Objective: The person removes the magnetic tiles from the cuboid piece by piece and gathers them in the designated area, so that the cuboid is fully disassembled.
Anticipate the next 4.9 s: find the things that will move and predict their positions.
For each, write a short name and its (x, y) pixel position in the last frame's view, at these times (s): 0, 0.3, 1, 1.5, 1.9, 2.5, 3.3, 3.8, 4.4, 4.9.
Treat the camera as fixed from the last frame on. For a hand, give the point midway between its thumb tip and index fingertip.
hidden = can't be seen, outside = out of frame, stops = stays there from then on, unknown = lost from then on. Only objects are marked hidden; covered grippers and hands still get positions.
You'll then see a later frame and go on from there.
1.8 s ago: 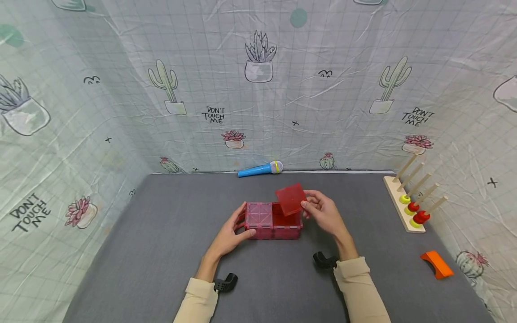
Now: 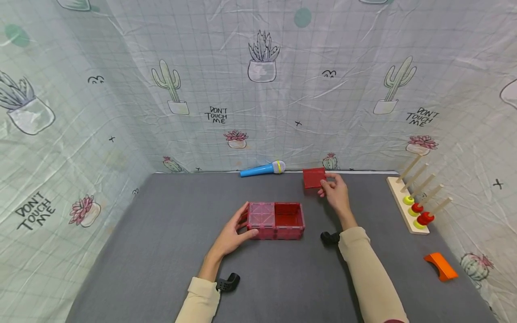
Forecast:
right hand: (322, 178) (321, 179) (322, 183) (323, 186) (322, 188) (323, 182) (318, 180) (313, 186) (306, 202) (302, 211)

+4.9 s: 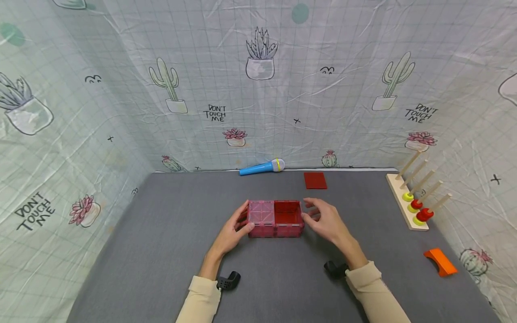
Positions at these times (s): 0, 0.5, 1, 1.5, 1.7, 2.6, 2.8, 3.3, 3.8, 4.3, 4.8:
right hand: (302, 209) (299, 212) (300, 212) (299, 212) (299, 212) (306, 212) (306, 212) (307, 214) (310, 216) (314, 214) (318, 215)

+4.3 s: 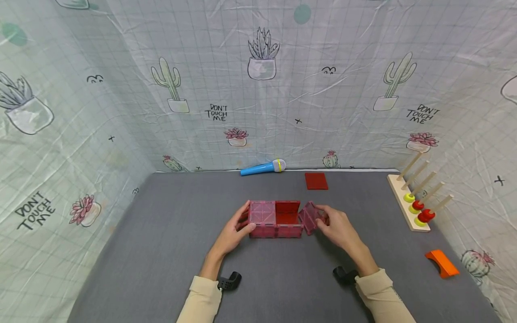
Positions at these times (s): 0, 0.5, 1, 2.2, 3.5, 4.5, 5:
translucent purple square magnetic tile: (309, 218) (310, 215) (315, 210) (334, 192) (344, 183) stops
right hand: (315, 215) (319, 215) (324, 211) (344, 194) (354, 184) (349, 188) (349, 188)

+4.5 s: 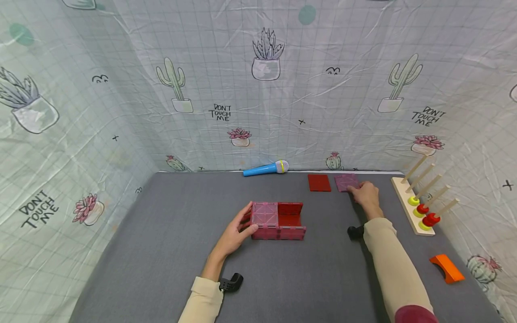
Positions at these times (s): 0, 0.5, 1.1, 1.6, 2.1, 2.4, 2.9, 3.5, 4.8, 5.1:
right hand: (352, 190) (353, 190) (357, 183) (354, 179) (349, 178) (345, 180) (338, 184) (323, 197) (299, 233) (299, 234)

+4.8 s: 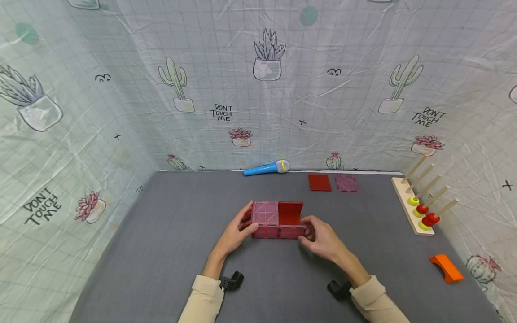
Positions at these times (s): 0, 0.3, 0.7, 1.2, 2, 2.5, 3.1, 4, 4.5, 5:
translucent purple square magnetic tile: (292, 231) (293, 232) (292, 232) (292, 232) (295, 232) (301, 228) (305, 227) (325, 214) (344, 202) (360, 189)
right hand: (299, 232) (299, 233) (299, 234) (300, 237) (303, 237) (308, 231) (314, 231) (337, 216) (355, 206) (371, 193)

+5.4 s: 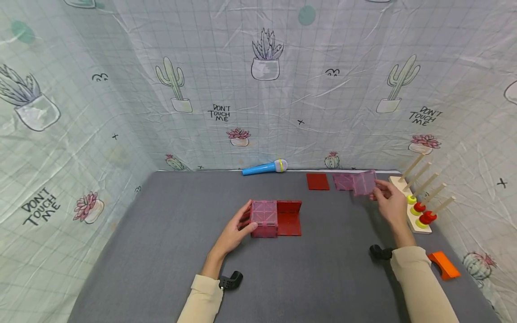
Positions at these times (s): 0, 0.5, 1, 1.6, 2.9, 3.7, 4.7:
right hand: (374, 185) (378, 182) (379, 182) (377, 184) (372, 189) (376, 176) (352, 174)

